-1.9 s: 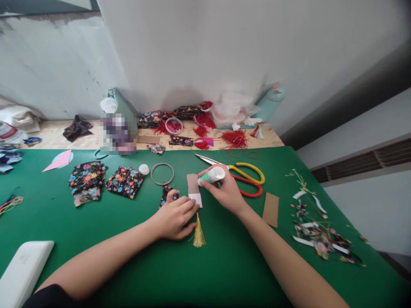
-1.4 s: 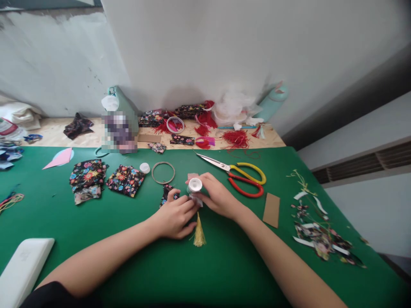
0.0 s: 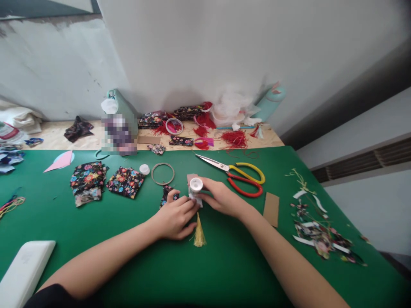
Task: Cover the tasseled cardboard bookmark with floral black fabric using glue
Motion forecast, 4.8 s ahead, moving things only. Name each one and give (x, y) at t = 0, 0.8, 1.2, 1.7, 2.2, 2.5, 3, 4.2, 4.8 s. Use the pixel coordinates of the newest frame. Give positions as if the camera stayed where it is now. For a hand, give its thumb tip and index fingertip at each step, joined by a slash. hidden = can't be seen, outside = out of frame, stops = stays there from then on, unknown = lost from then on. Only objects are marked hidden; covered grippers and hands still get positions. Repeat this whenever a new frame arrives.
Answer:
green and white glue stick: (195, 187) (198, 186) (200, 182) (201, 183) (197, 182) (194, 184) (198, 179) (199, 175) (201, 177)
right hand: (197, 191)/(189, 180) (202, 190)/(191, 178) (202, 190)/(192, 178) (202, 189)/(193, 177) (200, 188)/(192, 176) (197, 189)/(190, 178) (198, 188)/(191, 175) stops

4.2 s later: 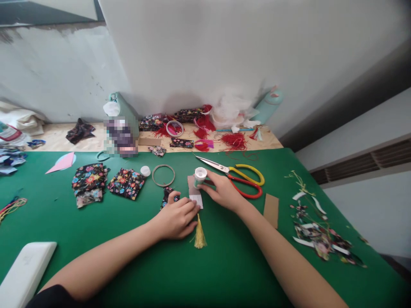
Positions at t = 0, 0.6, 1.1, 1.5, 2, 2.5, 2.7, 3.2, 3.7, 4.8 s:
green and white glue stick: (200, 177) (202, 179) (198, 181) (201, 181) (227, 164) (227, 165) (226, 167) (226, 163) (201, 163) (194, 160)
black floral fabric piece: (167, 201) (167, 201) (167, 201) (167, 201) (167, 201) (167, 201) (167, 201) (167, 201) (167, 201) (170, 213)
left hand: (196, 223)/(201, 208) (196, 222)/(201, 208) (196, 222)/(201, 208) (196, 222)/(201, 208) (196, 222)/(200, 209) (197, 221)/(201, 210) (196, 221)/(201, 210) (196, 221)/(201, 209) (196, 221)/(201, 210) (169, 191)/(171, 192)
right hand: (198, 186)/(192, 174) (202, 188)/(194, 175) (198, 188)/(191, 176) (202, 189)/(194, 177) (236, 165)/(225, 158) (235, 169)/(232, 165) (228, 173)/(232, 168) (226, 167)/(223, 161) (199, 169)/(200, 157) (202, 166)/(215, 146)

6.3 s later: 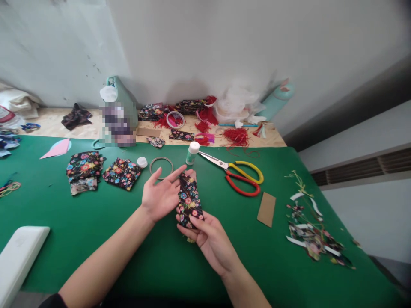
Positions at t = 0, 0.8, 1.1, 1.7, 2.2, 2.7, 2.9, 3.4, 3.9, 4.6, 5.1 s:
green and white glue stick: (192, 153) (192, 153) (192, 153) (192, 153) (192, 153) (192, 153) (192, 153) (192, 153) (192, 153) (185, 157) (157, 174)
black floral fabric piece: (189, 201) (201, 187) (206, 202) (193, 196) (190, 196) (187, 186) (186, 193) (189, 203) (197, 198) (200, 227) (202, 236)
left hand: (164, 167)/(188, 167) (182, 190)/(178, 179) (178, 180)/(192, 178) (194, 196)/(202, 199) (180, 177)/(203, 193) (185, 189)/(182, 185) (181, 184)/(178, 181) (190, 190)/(186, 190) (199, 206)/(188, 181) (201, 228)/(206, 214) (199, 246)/(210, 226)
right hand: (191, 214)/(186, 209) (211, 186)/(211, 182) (203, 200)/(201, 200) (194, 179)/(190, 179) (199, 171)/(191, 169) (206, 188)/(208, 173) (195, 211)/(197, 194) (198, 193)/(192, 193) (196, 181)/(197, 181) (183, 165)/(183, 158) (156, 185)/(155, 172)

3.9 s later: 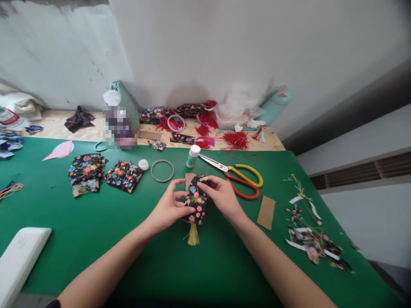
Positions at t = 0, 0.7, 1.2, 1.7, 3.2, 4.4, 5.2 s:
green and white glue stick: (193, 157) (186, 160) (158, 176) stops
black floral fabric piece: (197, 200) (200, 229) (202, 238) (194, 211) (194, 167) (192, 188) (193, 189)
left hand: (199, 209)/(188, 184) (201, 231)/(206, 217) (199, 248)/(210, 228) (196, 212)/(197, 196) (192, 173)/(196, 173) (188, 207)/(190, 202) (184, 209)/(181, 210)
right hand: (196, 184)/(197, 184) (183, 168)/(184, 160) (157, 187)/(156, 174) (203, 200)/(195, 183) (203, 172)/(198, 171) (203, 202)/(198, 203) (251, 199)/(259, 198)

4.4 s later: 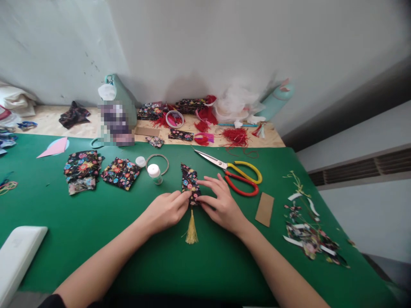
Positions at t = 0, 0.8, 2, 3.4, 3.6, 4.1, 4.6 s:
brown cardboard strip: (265, 209) (262, 202) (247, 177) (190, 168) (192, 162) (193, 173) (196, 163)
left hand: (186, 204)/(188, 199) (182, 207)/(179, 207) (191, 210)/(199, 196) (188, 216)/(198, 196) (188, 213)/(197, 196) (188, 213)/(195, 193) (189, 211)/(195, 193)
right hand: (202, 200)/(197, 200) (250, 196)/(258, 195) (254, 184)/(242, 174) (193, 173)/(185, 165) (194, 166)/(188, 159) (196, 177)/(186, 171) (199, 169)/(192, 158)

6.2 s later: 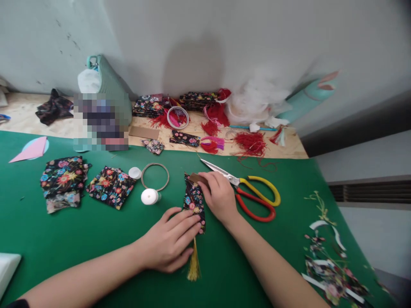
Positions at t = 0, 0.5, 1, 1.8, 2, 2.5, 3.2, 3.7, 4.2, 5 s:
brown cardboard strip: (200, 180) (194, 206) (193, 196) (201, 196) (192, 202) (197, 181) (199, 191) (202, 190) (199, 182) (197, 188)
left hand: (191, 248)/(202, 225) (189, 246)/(202, 224) (188, 243)/(201, 223) (189, 238)/(201, 223) (188, 238)/(200, 223) (188, 240)/(200, 224) (188, 240)/(200, 224) (188, 237)/(201, 224) stops
right hand: (202, 182)/(198, 175) (198, 206)/(188, 200) (197, 197)/(189, 188) (202, 195)/(198, 186) (195, 203)/(190, 194) (198, 183)/(197, 176) (198, 192)/(196, 185) (202, 190)/(200, 183) (199, 183)/(198, 177) (198, 190)/(194, 182)

